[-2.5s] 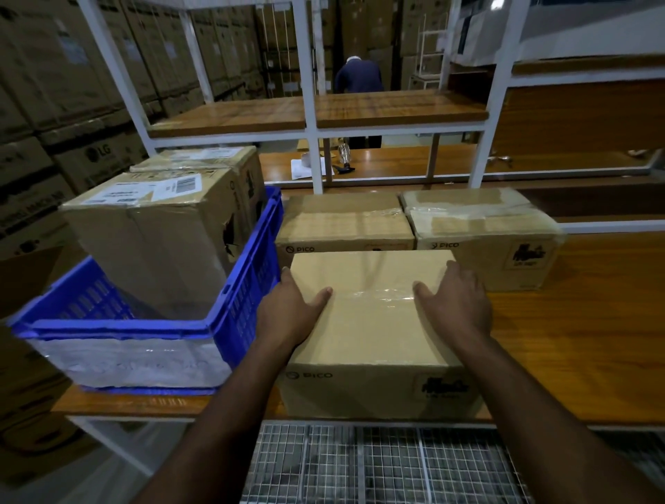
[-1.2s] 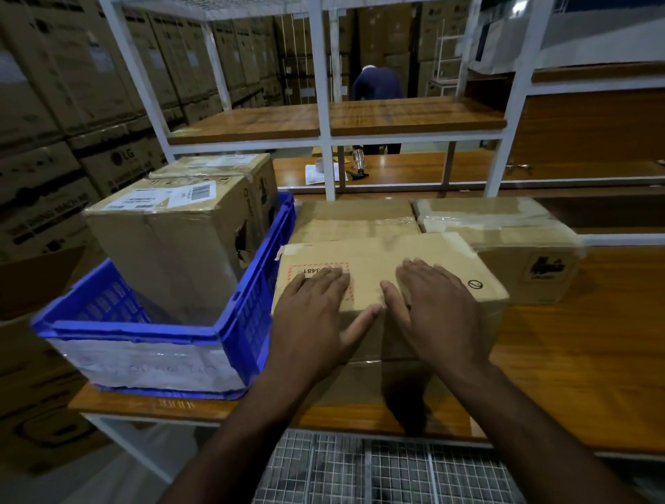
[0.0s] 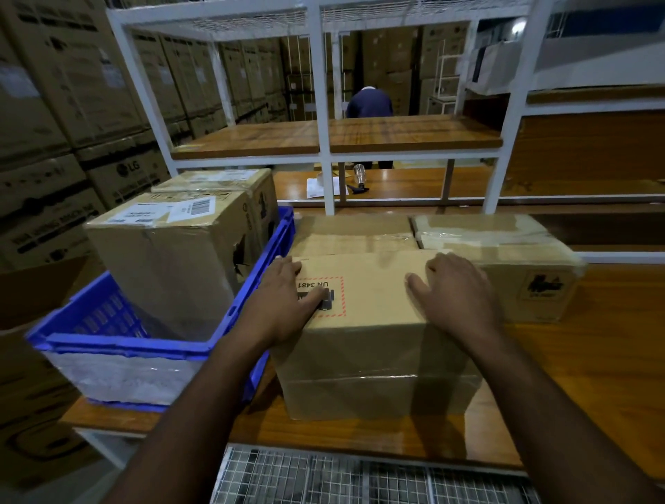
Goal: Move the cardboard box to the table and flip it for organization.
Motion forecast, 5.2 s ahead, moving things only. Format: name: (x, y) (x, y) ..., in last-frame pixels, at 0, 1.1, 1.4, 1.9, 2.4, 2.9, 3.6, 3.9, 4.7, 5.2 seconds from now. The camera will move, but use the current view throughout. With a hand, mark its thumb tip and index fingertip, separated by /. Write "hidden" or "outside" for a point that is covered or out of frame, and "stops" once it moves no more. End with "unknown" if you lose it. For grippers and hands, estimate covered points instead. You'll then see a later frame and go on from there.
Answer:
PICO cardboard box: (374, 327) (380, 358) (374, 355) (380, 351) (380, 351) (380, 351) (375, 322) (377, 323) (376, 328) (376, 328)
left hand: (323, 285)/(296, 257) (292, 341)/(275, 344) (311, 365)/(290, 350) (353, 355)/(348, 333) (360, 320)/(354, 308) (338, 308)/(314, 283) (322, 299)/(273, 255) (329, 344)/(260, 279) (347, 309)/(346, 289) (339, 291)/(335, 264)
right hand: (408, 272)/(426, 270) (464, 335)/(486, 333) (450, 363)/(466, 356) (401, 335)/(408, 346) (371, 316)/(374, 311) (395, 297)/(403, 297) (422, 286)/(486, 245) (420, 331)/(494, 266) (407, 303)/(408, 302) (357, 285)/(363, 273)

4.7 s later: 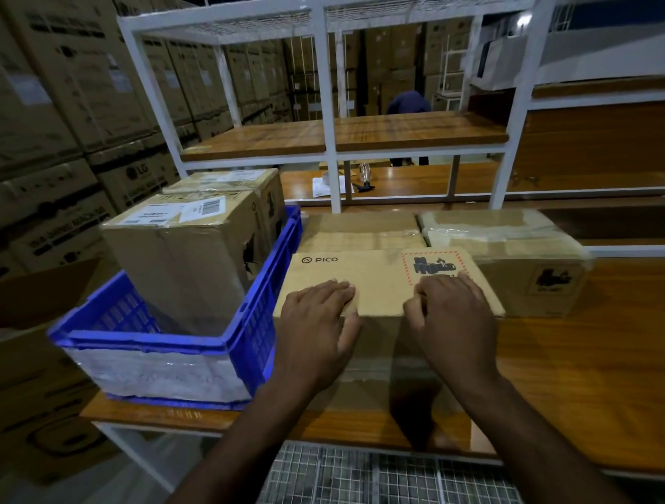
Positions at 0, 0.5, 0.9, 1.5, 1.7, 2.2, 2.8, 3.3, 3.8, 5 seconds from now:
PICO cardboard box: (384, 322) (384, 322) (382, 323) (414, 309) (428, 307) (404, 302) (395, 303) (400, 301) (400, 301) (397, 271)
left hand: (356, 303)/(355, 284) (348, 287)/(343, 261) (313, 284)/(307, 257) (312, 305)/(305, 289) (320, 326)/(331, 320) (319, 284)/(296, 240) (329, 258)/(329, 256) (341, 254)/(351, 224) (389, 254)/(379, 220) (309, 325)/(301, 311)
right hand: (415, 298)/(416, 297) (365, 281)/(371, 269) (406, 275)/(422, 267) (462, 232)/(487, 211) (384, 242)/(404, 189) (329, 284)/(332, 249) (421, 248)/(419, 234) (434, 231)/(437, 237) (402, 236)/(399, 226) (498, 296)/(489, 266)

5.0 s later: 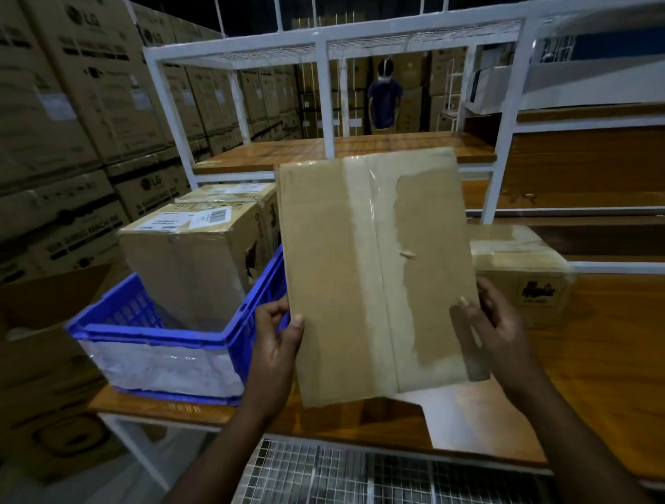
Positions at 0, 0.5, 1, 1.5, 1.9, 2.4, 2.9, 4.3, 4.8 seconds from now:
PICO cardboard box: (379, 275) (372, 288) (385, 271) (370, 320) (366, 306) (366, 306) (366, 306) (365, 305) (417, 322)
left hand: (298, 320)/(293, 309) (272, 337)/(282, 320) (237, 313)/(282, 286) (285, 313)/(299, 296) (319, 284)/(328, 249) (329, 249)/(334, 230) (331, 253)/(342, 234) (321, 336)/(314, 330) (355, 317)/(347, 306)
right hand: (464, 297)/(459, 272) (465, 310)/(468, 284) (488, 271)/(481, 243) (434, 285)/(446, 263) (403, 269)/(395, 243) (381, 239)/(384, 251) (361, 246)/(367, 251) (394, 279)/(420, 240) (459, 279)/(482, 252)

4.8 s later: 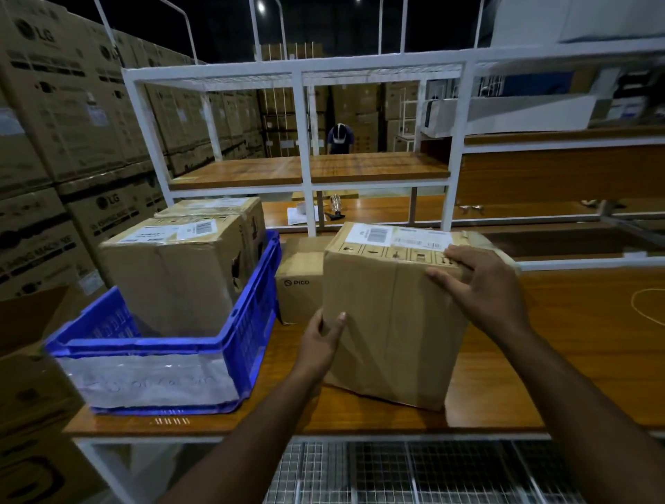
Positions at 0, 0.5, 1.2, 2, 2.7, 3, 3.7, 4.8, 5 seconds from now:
PICO cardboard box: (397, 312) (432, 298) (416, 230) (328, 228) (331, 226) (324, 223) (326, 224) hidden hidden
left hand: (343, 312)/(333, 305) (328, 315)/(346, 329) (340, 258)/(336, 252) (285, 241)/(263, 211) (296, 238)/(278, 202) (318, 233)/(307, 202) (321, 241)/(301, 203) outside outside
right hand: (430, 271)/(446, 248) (508, 260)/(512, 249) (511, 235)/(502, 236) (380, 229)/(392, 212) (381, 228)/(397, 215) (354, 227)/(360, 198) (337, 240)/(342, 206) outside outside

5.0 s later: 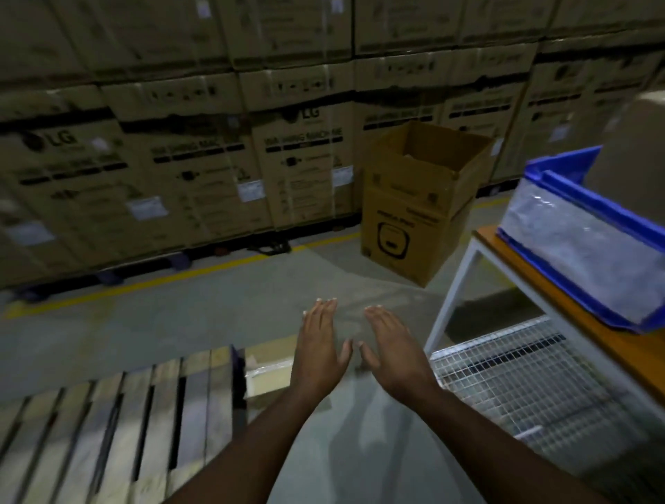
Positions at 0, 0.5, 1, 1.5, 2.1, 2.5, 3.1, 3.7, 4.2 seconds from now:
PICO cardboard box with torn tape: (272, 374) (272, 374) (272, 374) (272, 374) (279, 362) (280, 355) (286, 274) (357, 240) (556, 328)
left hand: (350, 337)/(333, 299) (250, 337)/(234, 309) (242, 321)/(228, 305) (261, 348)/(250, 339) (264, 372)/(243, 369) (261, 363)/(246, 363) (258, 275)/(243, 277) (314, 213)/(301, 208) (487, 249)/(479, 241)
right hand: (360, 338)/(367, 305) (271, 325)/(277, 297) (266, 311)/(271, 295) (278, 333)/(284, 321) (293, 364)/(300, 353) (296, 353)/(306, 344) (308, 266)/(321, 261) (401, 244)/(424, 241) outside

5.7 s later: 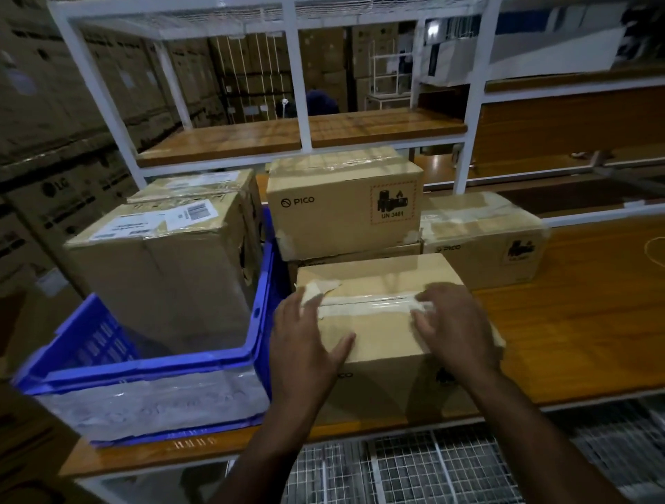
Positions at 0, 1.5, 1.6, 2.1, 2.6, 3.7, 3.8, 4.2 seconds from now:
PICO cardboard box with torn tape: (387, 335) (384, 331) (384, 331) (385, 329) (399, 319) (391, 303) stops
left hand: (353, 331)/(321, 293) (349, 292)/(323, 267) (348, 290)/(315, 263) (330, 292)/(301, 283) (335, 320)/(272, 269) (368, 277)/(360, 261) (369, 267)/(365, 249) (347, 266)/(335, 243)
right hand: (414, 313)/(415, 298) (384, 283)/(395, 263) (394, 282)/(405, 265) (430, 278)/(457, 256) (444, 300)/(511, 218) (386, 262)/(389, 263) (376, 263)/(370, 252) (377, 252)/(384, 252)

